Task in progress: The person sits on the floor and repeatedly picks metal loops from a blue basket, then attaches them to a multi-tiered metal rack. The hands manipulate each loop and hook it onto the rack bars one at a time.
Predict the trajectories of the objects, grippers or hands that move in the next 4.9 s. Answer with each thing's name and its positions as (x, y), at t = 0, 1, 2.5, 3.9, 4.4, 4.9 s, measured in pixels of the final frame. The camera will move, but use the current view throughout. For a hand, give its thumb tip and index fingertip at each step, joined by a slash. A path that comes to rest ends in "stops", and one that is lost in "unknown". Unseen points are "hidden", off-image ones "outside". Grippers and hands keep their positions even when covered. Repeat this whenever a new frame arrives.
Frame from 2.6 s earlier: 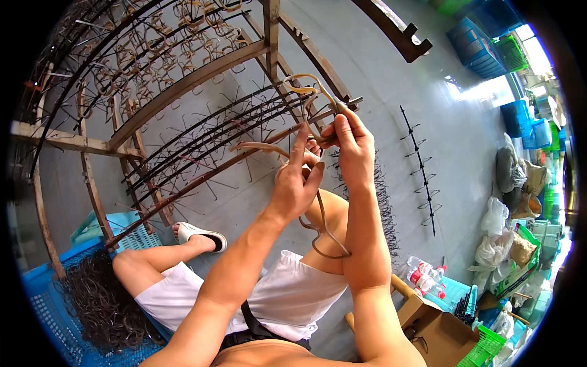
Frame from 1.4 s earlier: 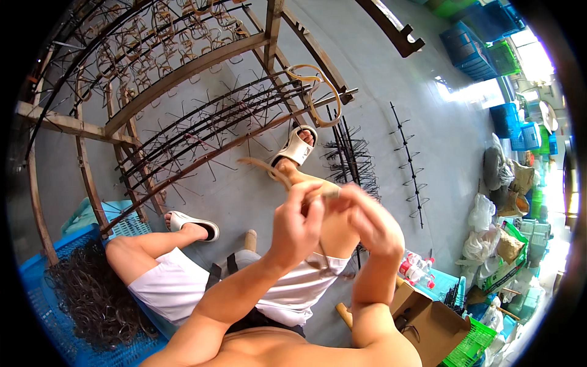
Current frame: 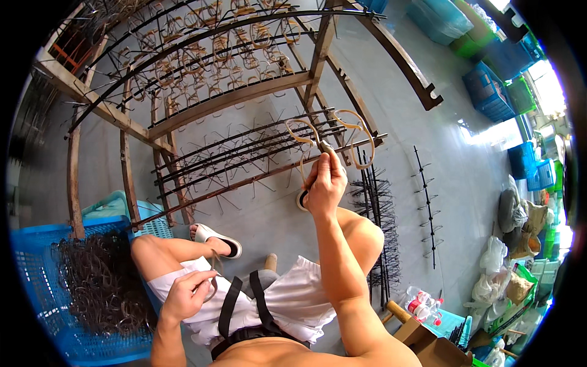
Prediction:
brown eyeglass frame: (210, 280) (275, 167) (265, 172) stops
brown eyeglass frame: hidden hidden hidden (239, 177) (236, 177) (224, 184)
left hand: (207, 285)/(209, 271) (161, 245)/(162, 233) (124, 285)/(125, 286) (99, 310)/(94, 304) (128, 293)/(130, 289) (123, 282)/(127, 280)
right hand: (324, 156)/(319, 147) (293, 183)/(285, 182) (278, 183)/(274, 170) (255, 180)/(249, 180) (251, 179)/(244, 182) (230, 189)/(229, 188)

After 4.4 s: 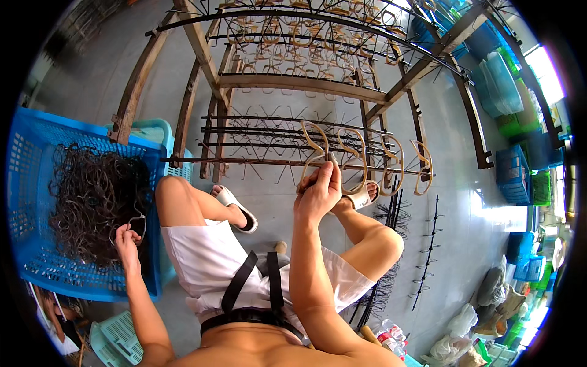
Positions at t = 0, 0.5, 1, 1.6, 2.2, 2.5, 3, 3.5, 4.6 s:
brown eyeglass frame: (316, 156) (301, 158) (311, 159) stops
brown eyeglass frame: (131, 231) (130, 226) (135, 207) (154, 213) (183, 209) (201, 199) (273, 162) (266, 156) (272, 157)
brown eyeglass frame: hidden hidden (137, 204) (143, 204) (174, 201) (190, 189) (174, 162) (185, 162) (209, 208)
left hand: (128, 228)/(130, 224) (128, 214)/(132, 214) (107, 231)/(115, 239) (118, 230)/(128, 231) (163, 234)/(178, 243) (171, 220)/(191, 227) (160, 187)/(165, 169) (174, 171)/(187, 179) (182, 230)/(191, 228)
right hand: (331, 164)/(322, 164) (307, 165)/(302, 164) (263, 192)/(285, 171) (203, 195)/(184, 192) (207, 247)/(215, 219) (237, 205)/(230, 195) (283, 174)/(286, 166) (276, 164)/(276, 155) (211, 223)/(211, 202)

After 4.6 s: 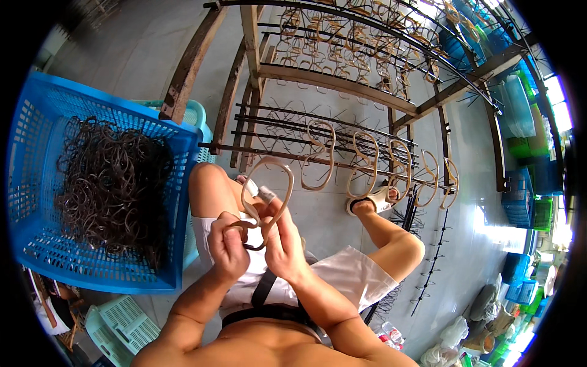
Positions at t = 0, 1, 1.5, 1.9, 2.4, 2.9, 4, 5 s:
brown eyeglass frame: (264, 204) (278, 150) (271, 150) (279, 148) (270, 148) (292, 147) hidden (273, 155)
brown eyeglass frame: hidden hidden hidden hidden hidden hidden (161, 199) (447, 182)
brown eyeglass frame: hidden hidden hidden hidden hidden hidden (155, 204) (219, 162)
left hand: (231, 225)/(239, 223) (257, 165)/(256, 154) (252, 165)/(257, 156) (253, 161)/(259, 154) (244, 161)/(254, 159) (213, 166)/(212, 163) (155, 214)/(170, 219) (215, 157)/(220, 150)
right hand: (266, 220)/(266, 197) (281, 168)/(284, 158) (271, 170)/(279, 157) (274, 167)/(281, 156) (268, 170)/(274, 154) (282, 179)/(286, 167) (260, 237)/(262, 219) (450, 195)/(448, 190)

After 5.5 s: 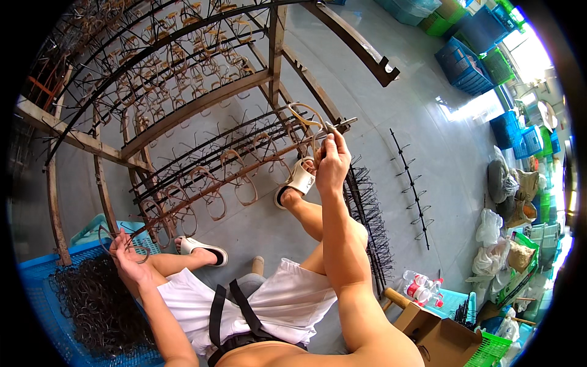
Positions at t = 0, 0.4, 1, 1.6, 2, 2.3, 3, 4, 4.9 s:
brown eyeglass frame: (312, 128) (305, 132) (297, 136) (302, 135) stops
brown eyeglass frame: (124, 243) (124, 245) (121, 247) (197, 221) (201, 223) (219, 273) (264, 153) (257, 155) hidden
rusty metal rod with wire hooks: (238, 176) (238, 176) (238, 176) (238, 176) (238, 176) (238, 176) (233, 181) (232, 181) (219, 179)
left hand: (117, 244)/(117, 236) (118, 245)/(118, 236) (116, 248)/(115, 239) (195, 251)/(191, 215) (210, 248)/(205, 232) (214, 269)/(209, 263) (116, 245)/(118, 240) (114, 246)/(119, 240) (105, 281)/(103, 280)
right hand: (331, 136)/(326, 129) (325, 139)/(319, 131) (314, 144)/(310, 134) (237, 228)/(227, 211) (228, 226)/(220, 213) (239, 257)/(223, 238) (283, 159)/(278, 154) (276, 163)/(271, 155) (288, 171)/(294, 162)

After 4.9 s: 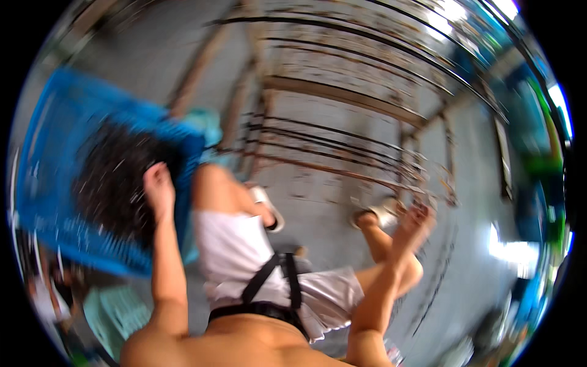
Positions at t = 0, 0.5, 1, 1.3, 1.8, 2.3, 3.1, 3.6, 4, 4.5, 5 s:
brown eyeglass frame: hidden (154, 173) (209, 229) (236, 246) (261, 212) (391, 185) (381, 176) (379, 175) (369, 174) (371, 175) (374, 176)
brown eyeglass frame: hidden hidden hidden hidden hidden hidden (153, 196) (170, 184) (212, 164) (214, 163) (217, 164)
left hand: (163, 168)/(160, 164) (162, 185)/(161, 177) (183, 239)/(185, 227) (215, 239)/(227, 211) (257, 223)/(246, 208) (160, 241)/(154, 229) (154, 198)/(142, 185) (177, 179)/(176, 174) (219, 161)/(224, 157) (226, 159)/(231, 155) (227, 160)/(232, 157)
right hand: (420, 207)/(425, 204) (268, 218)/(267, 202) (251, 193)/(223, 203) (289, 241)/(266, 240) (267, 241)/(273, 220) (399, 205)/(398, 198) (388, 193)/(383, 189) (385, 193)/(379, 190) (374, 193)/(368, 191) (377, 190)/(378, 181) (380, 187)/(375, 184)

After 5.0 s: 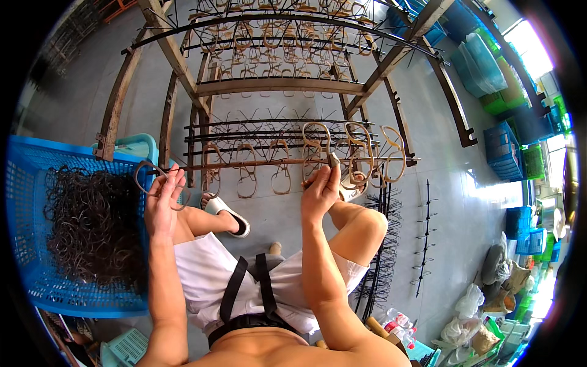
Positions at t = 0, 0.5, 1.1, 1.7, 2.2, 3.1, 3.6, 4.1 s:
brown eyeglass frame: (161, 185) (198, 202) (283, 150) (267, 154) (276, 157) stops
left hand: (168, 179)/(174, 174) (204, 208)/(217, 205) (134, 243)/(126, 243) (141, 256)/(134, 253) (142, 259)/(136, 253) (136, 240)/(126, 232) (124, 247)/(117, 239) (138, 253)/(136, 250)
right hand: (327, 165)/(322, 164) (236, 224)/(233, 203) (297, 158)/(288, 158) (279, 163)/(272, 163) (285, 162)/(283, 159) (250, 181)/(249, 172) (251, 165)/(246, 166) (247, 167)/(241, 164)

